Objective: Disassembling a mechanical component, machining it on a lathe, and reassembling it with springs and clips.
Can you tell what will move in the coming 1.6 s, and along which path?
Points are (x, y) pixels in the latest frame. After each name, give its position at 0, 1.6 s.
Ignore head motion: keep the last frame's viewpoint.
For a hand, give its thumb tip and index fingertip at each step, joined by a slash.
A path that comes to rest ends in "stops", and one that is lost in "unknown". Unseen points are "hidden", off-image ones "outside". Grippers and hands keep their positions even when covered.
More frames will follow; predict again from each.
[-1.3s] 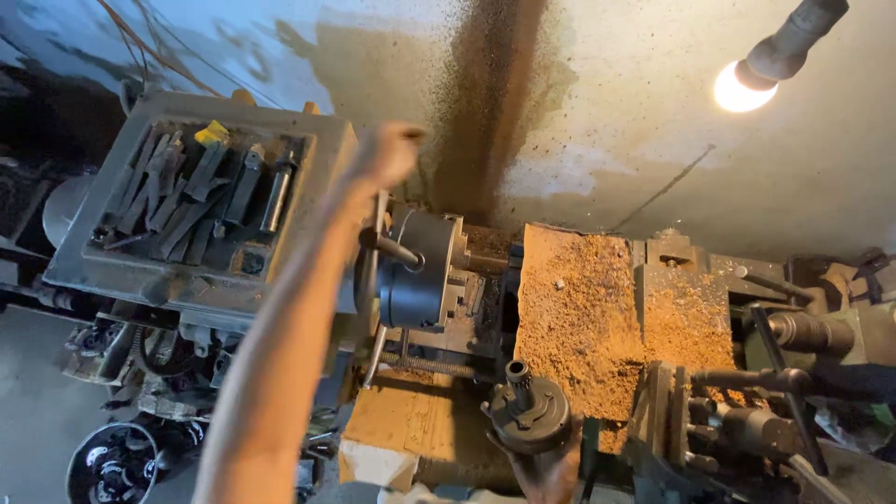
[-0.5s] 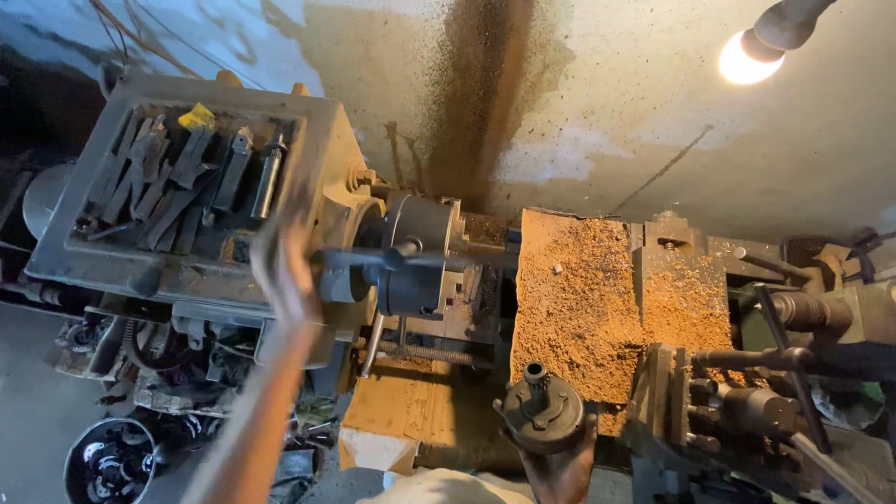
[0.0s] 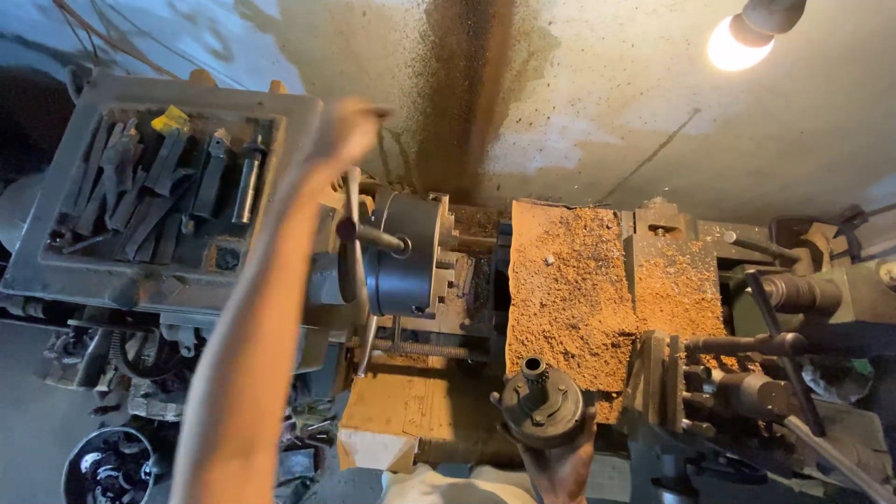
T-handle chuck key: (351, 232) (389, 227)
left hand: (377, 128)/(398, 114) (473, 298)/(467, 301)

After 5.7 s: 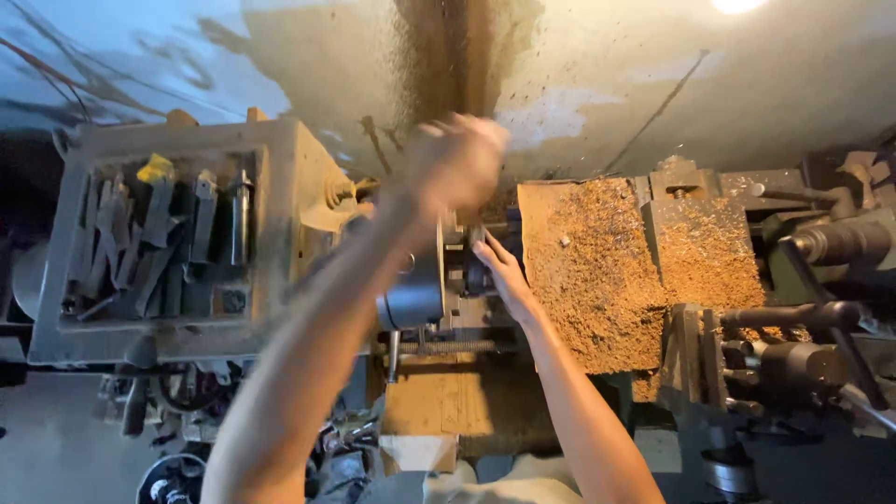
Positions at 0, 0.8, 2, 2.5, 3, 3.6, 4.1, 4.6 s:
T-handle chuck key: hidden (363, 266) (378, 244) (402, 220) (412, 266) (384, 247) (384, 244) (381, 262)
left hand: (472, 133)/(473, 136) (294, 128)/(315, 123) (416, 99)/(427, 104) (535, 243)/(535, 237) (353, 364)/(368, 350) (282, 196)/(308, 188) (539, 251)/(508, 239) (348, 261)/(349, 246)
right hand: (477, 256)/(481, 235) (479, 238)/(485, 225) (483, 245)/(488, 232) (485, 247)/(481, 234) (478, 237)/(481, 228) (471, 234)/(476, 231) (492, 255)/(484, 262) (520, 155)/(504, 153)

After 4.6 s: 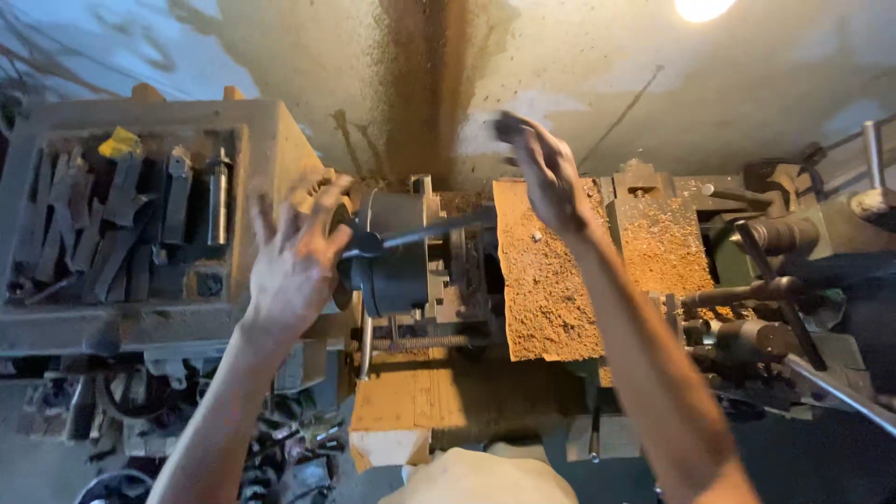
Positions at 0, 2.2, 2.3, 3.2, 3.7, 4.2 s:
T-handle chuck key: (368, 245) (411, 331) stops
dark strip of sandpaper: hidden hidden hidden (396, 360) (524, 365) (521, 299)
left hand: (335, 243)/(338, 227) (399, 358)/(402, 359) (396, 383)/(398, 382) (357, 331)/(354, 309) (285, 383)/(237, 392) (291, 389)/(287, 410)
right hand: (509, 141)/(492, 141) (356, 331)/(351, 329) (263, 286)/(255, 284) (390, 334)/(394, 339) (521, 356)/(534, 360) (498, 307)/(499, 293)

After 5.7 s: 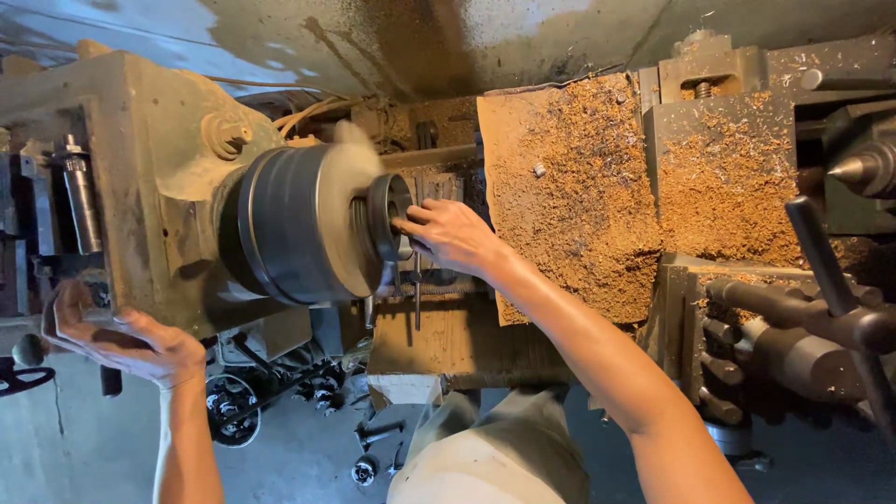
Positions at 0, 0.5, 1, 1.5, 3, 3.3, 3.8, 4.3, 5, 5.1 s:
dark strip of sandpaper: (407, 228) (407, 229) (411, 235) (415, 232) (416, 230) (417, 233) (420, 236) (424, 237) (380, 451) (335, 470)
left hand: (125, 314)/(66, 322) (125, 305)/(63, 307) (123, 300)/(86, 285) (139, 300)/(68, 321) (136, 296)/(95, 280) (141, 299)/(77, 297) (153, 296)/(77, 319) (148, 291)/(95, 280) (264, 366)/(245, 345) (244, 371)/(227, 351)
right hand: (417, 242)/(396, 216) (418, 241)/(396, 216) (420, 241)/(397, 218) (425, 244)/(398, 222) (428, 240)/(403, 216) (433, 242)/(402, 218) (427, 246)/(406, 232) (421, 243)/(399, 219) (389, 456)/(390, 452) (333, 469)/(326, 466)

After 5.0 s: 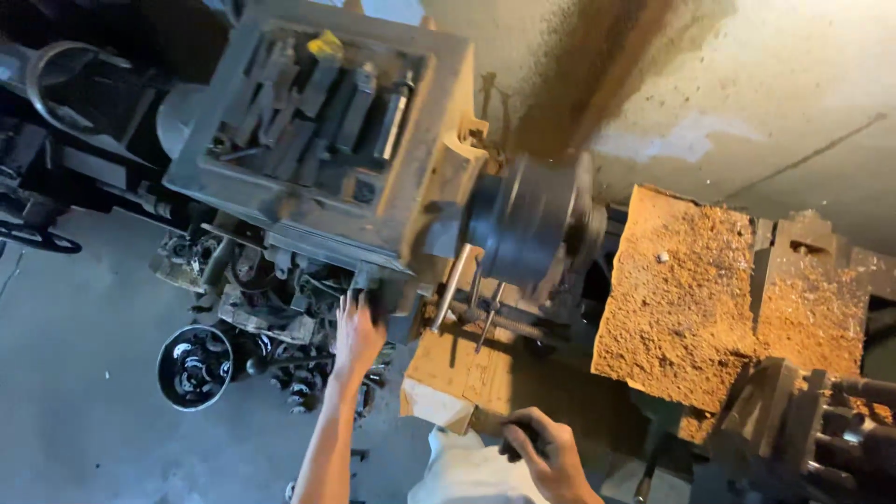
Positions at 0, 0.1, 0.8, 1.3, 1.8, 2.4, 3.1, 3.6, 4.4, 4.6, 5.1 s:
T-handle chuck key: (490, 314) (490, 314) (490, 314) (490, 314) (483, 324) (464, 340) (541, 194) (549, 169) (536, 191) (546, 196) (485, 376)
round metal clutch drum with geared shaft: (589, 235) (589, 235) (589, 235) (589, 235) (589, 235) (589, 235) (589, 235) (589, 235) (587, 230) (606, 252) (649, 377)
dark strip of sandpaper: (497, 427) (481, 420) (428, 348) (571, 454) (571, 462) (546, 390) (617, 366) hidden hidden hidden (627, 388)
left hand: (378, 318)/(373, 292) (373, 313)/(366, 289) (317, 128)/(312, 145) (449, 360)/(467, 362) (488, 329)/(478, 346) (480, 339)/(476, 323) (571, 183)/(553, 170) (518, 170)/(521, 130) (488, 239)/(458, 262) (556, 223)/(523, 156) (473, 393)/(491, 366)
right hand: (507, 433)/(505, 431) (478, 419)/(475, 413) (425, 362)/(424, 348) (565, 458)/(566, 450) (557, 460)/(557, 454) (531, 388)/(530, 376) (602, 359)/(601, 350) (838, 84)/(863, 43) (589, 224)/(593, 204) (603, 242)/(610, 222) (699, 378)/(648, 344)

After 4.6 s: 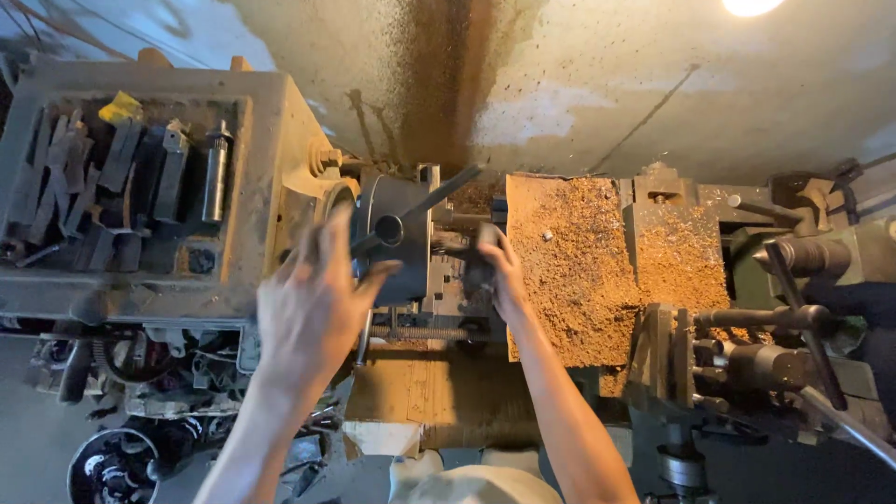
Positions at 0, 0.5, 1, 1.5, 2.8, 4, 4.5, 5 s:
T-handle chuck key: (388, 231) (395, 414) (405, 368) (415, 326) hidden hidden hidden hidden
round metal clutch drum with geared shaft: (484, 256) (544, 366) (556, 393) (520, 371) (370, 212) outside outside outside
left hand: (398, 259)/(343, 203) (387, 436)/(398, 403) (416, 331)/(411, 325) (471, 410)/(464, 356) (377, 267)/(339, 214) outside unknown
right hand: (479, 248)/(486, 223) (586, 354)/(541, 333) (603, 393)/(573, 374) (537, 375)/(532, 337) unknown

